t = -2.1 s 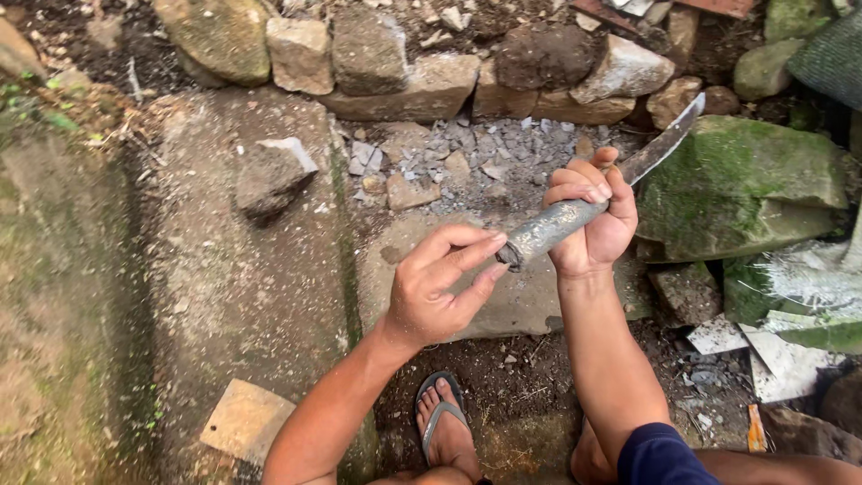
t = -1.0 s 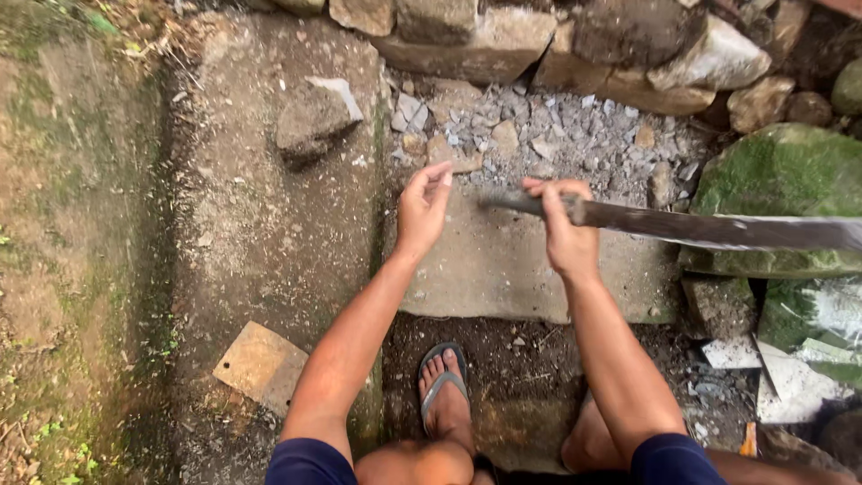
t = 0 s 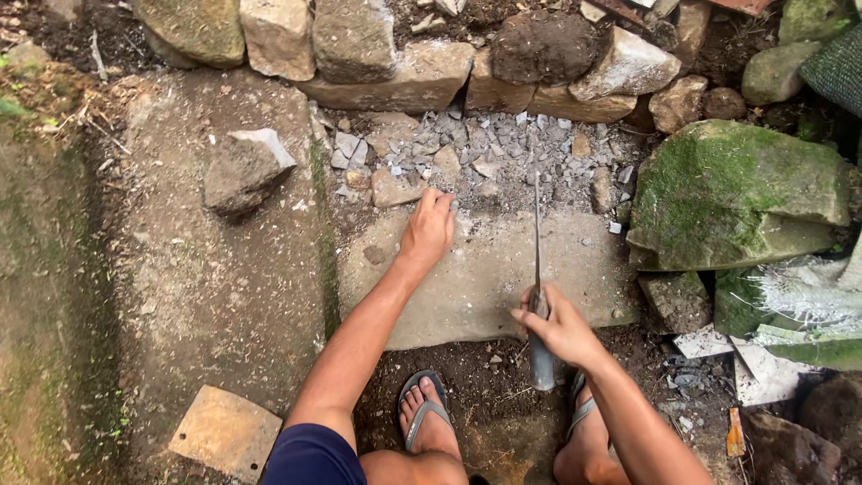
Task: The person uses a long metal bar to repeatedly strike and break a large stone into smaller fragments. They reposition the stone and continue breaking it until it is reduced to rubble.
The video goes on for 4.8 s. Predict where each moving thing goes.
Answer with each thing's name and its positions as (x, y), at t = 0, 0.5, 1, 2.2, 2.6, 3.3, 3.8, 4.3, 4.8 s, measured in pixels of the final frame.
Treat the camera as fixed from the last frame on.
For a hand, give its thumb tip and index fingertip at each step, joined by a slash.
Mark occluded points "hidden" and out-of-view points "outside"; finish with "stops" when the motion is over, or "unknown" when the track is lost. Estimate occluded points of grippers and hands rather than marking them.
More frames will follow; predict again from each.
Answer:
machete with grey handle: (539, 269) (563, 278) (566, 203) (510, 207) (534, 219) (523, 171) (465, 249) (465, 246) (472, 254)
flat grey stone fragment: (346, 143) (346, 143) (346, 143) (346, 143) (346, 143) (346, 143) (346, 143) (346, 143) (384, 135)
left hand: (454, 211)/(453, 196) (447, 162)/(434, 132) (463, 145)/(439, 116) (445, 158)/(425, 130) (443, 161)/(431, 133) (376, 219)/(383, 204) (382, 268)/(377, 259) (360, 205)/(360, 199) (348, 146)/(344, 128)
right hand: (521, 313)/(527, 302) (531, 302)/(541, 293) (535, 267)/(555, 247) (509, 240)/(515, 217) (527, 261)/(531, 237) (494, 234)/(515, 218) (481, 272)/(486, 253) (511, 240)/(523, 218) (509, 248)/(522, 224)

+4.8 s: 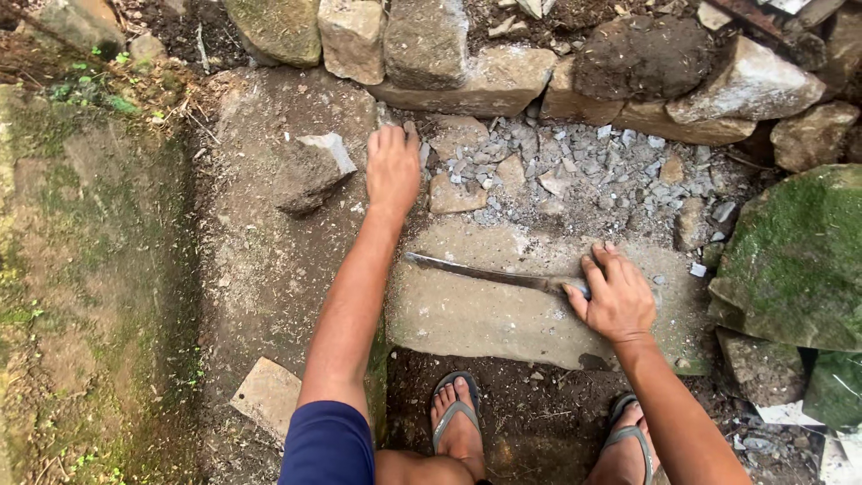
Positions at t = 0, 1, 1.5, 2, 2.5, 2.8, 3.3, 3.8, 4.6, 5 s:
flat grey stone fragment: (448, 140) (526, 129) (415, 146) (411, 147) (406, 149) stops
small narrow grey stone shard: (420, 157) (420, 157) (426, 154) (431, 152) (437, 149) (512, 145) (529, 120) (533, 111) hidden hidden
left hand: (410, 148)/(408, 128) (531, 140)/(518, 123) (427, 166)/(411, 143) (412, 174)/(411, 149) (445, 167)/(443, 146) (512, 158)/(502, 141) (528, 132)/(521, 123) (548, 136)/(534, 115) (537, 147)/(530, 121) (501, 141)/(502, 123)
right hand: (566, 282)/(585, 257) (563, 282)/(583, 259) (561, 281)/(583, 260) (562, 282)/(582, 263) (561, 283)/(585, 264) (565, 284)/(586, 264) (562, 282)/(583, 261) (563, 282)/(583, 258) (562, 285)/(582, 264) (566, 315)/(588, 284)

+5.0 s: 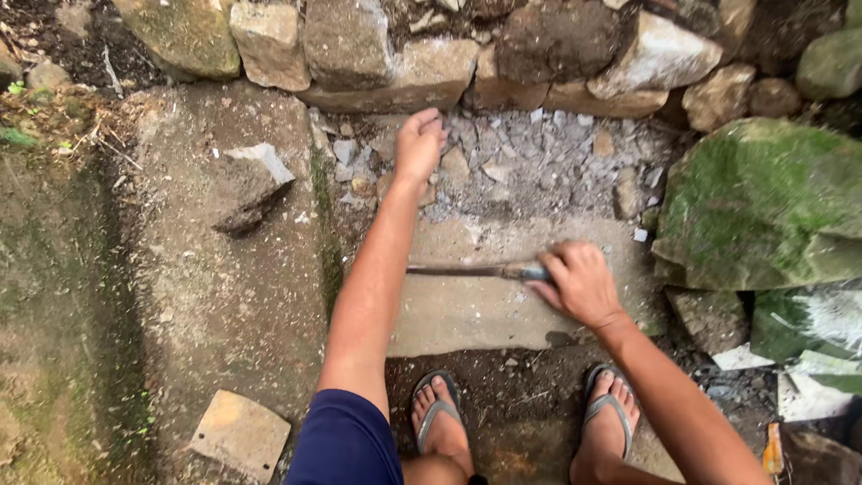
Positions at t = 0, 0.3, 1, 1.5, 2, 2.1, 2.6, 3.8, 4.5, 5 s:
machete with grey handle: (478, 271) (509, 267) (465, 240) (465, 231) (467, 223) (470, 228) (475, 281) (432, 253) (444, 243) (441, 234)
left hand: (439, 129)/(438, 113) (394, 114)/(396, 107) (459, 139)/(465, 143) (462, 133)/(468, 138) (466, 126)/(470, 131) (464, 128)/(469, 130) (360, 164)/(345, 131) (345, 212)/(333, 182) (337, 208)/(327, 180) (338, 208)/(327, 180)
right hand: (525, 287)/(540, 254) (542, 318)/(557, 307) (465, 302)/(473, 277) (465, 291)/(467, 270) (465, 288)/(464, 270) (467, 293)/(467, 274) (478, 354)/(488, 332) (431, 321)/(451, 288) (416, 305)/(415, 293) (423, 305)/(422, 298)

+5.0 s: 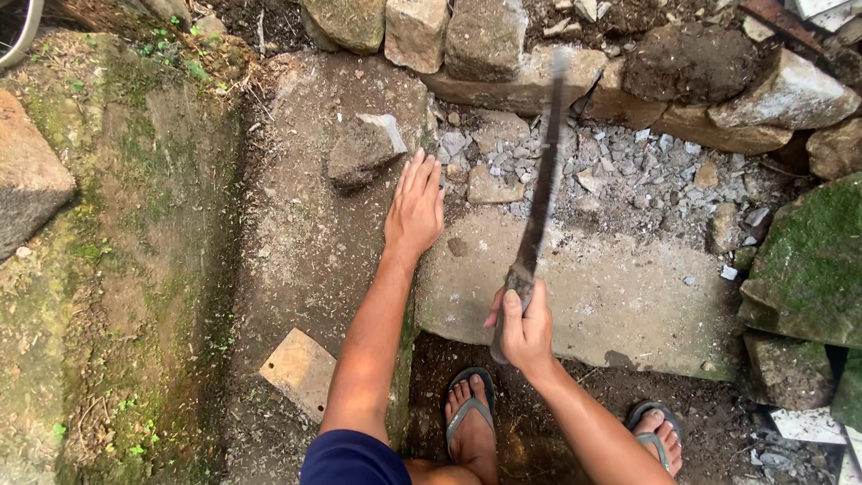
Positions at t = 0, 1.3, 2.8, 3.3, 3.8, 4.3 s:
machete with grey handle: (535, 229) (486, 249) (498, 244) (501, 240) (497, 240) (644, 166)
left hand: (439, 190)/(436, 163) (438, 190)/(435, 163) (434, 193)/(433, 166) (437, 195)/(435, 169) (436, 193)/(435, 166) (454, 210)/(444, 182)
right hand: (504, 291)/(502, 287) (486, 281)/(494, 282) (489, 279)/(493, 272) (488, 280)/(495, 273) (498, 277)/(506, 284) (537, 197)/(545, 178)

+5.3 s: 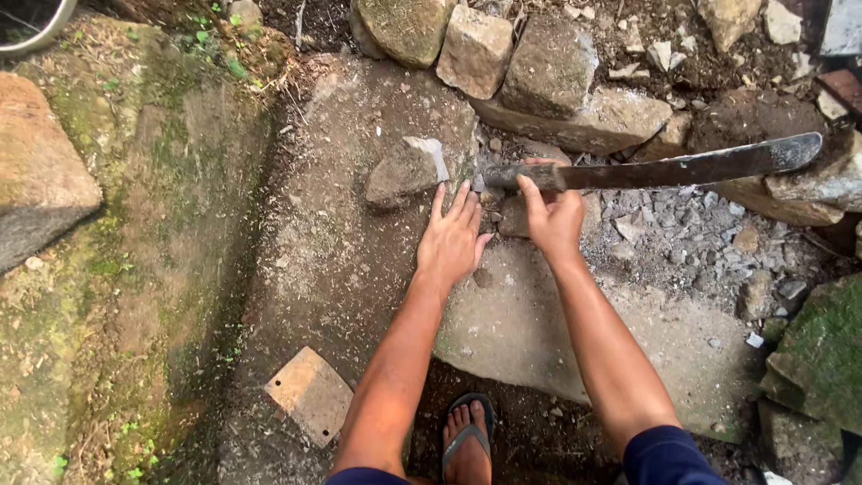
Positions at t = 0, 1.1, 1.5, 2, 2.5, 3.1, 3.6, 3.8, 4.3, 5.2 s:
machete with grey handle: (633, 175) (611, 178) (683, 209) (720, 182) (677, 182) (727, 260) (799, 325) (820, 330) (739, 306) (767, 326)
left hand: (492, 232)/(476, 200) (487, 225)/(468, 204) (487, 226)/(469, 207) (490, 228)/(469, 205) (490, 240)/(491, 216) (495, 245)/(495, 225) (533, 300)/(556, 280) (587, 362)/(615, 336) (520, 294)/(486, 257) (565, 255)/(562, 210)
right hand: (519, 179)/(530, 162) (502, 177)/(511, 159) (568, 156)/(579, 148) (594, 154)/(606, 140) (569, 188)/(582, 171) (583, 234)/(593, 221) (661, 308)/(671, 299) (684, 346)/(693, 338) (650, 354)/(661, 344) (665, 365)/(671, 357)

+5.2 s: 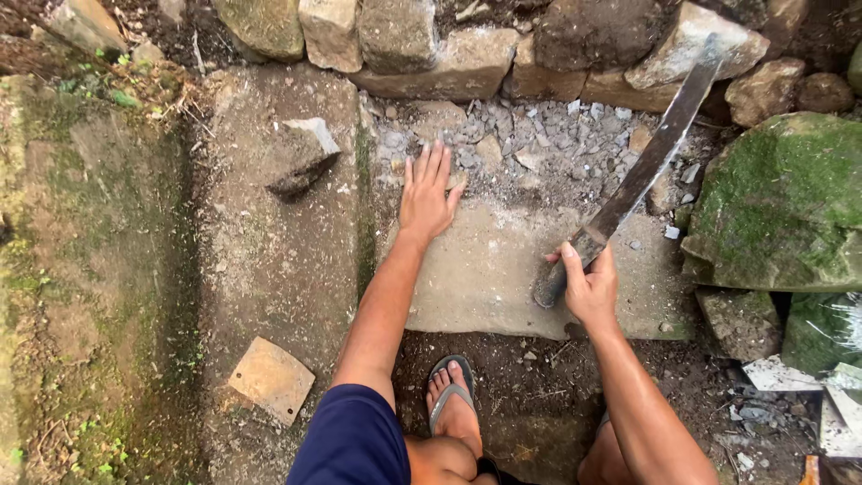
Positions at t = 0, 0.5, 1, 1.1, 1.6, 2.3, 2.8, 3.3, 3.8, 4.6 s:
machete with grey handle: (636, 182) (652, 167) (545, 91) (557, 75) (564, 68) (526, 85) (543, 81) (534, 98) (551, 95) (594, 172)
left hand: (466, 181)/(450, 141) (452, 173)/(409, 150) (442, 168)/(402, 152) (441, 168)/(403, 152) (441, 166)/(403, 148) (438, 165)/(401, 145) (439, 168)/(404, 149) (431, 176)/(411, 155) (433, 194)/(423, 168) (435, 193)/(426, 169)
right hand: (567, 247)/(573, 239) (553, 175)/(567, 165) (456, 97)/(463, 108) (464, 88)/(469, 98) (450, 85)/(458, 97) (444, 97)/(452, 105) (463, 103)/(470, 111) (448, 115)/(458, 131) (452, 92)/(461, 107) (517, 205)/(524, 211)

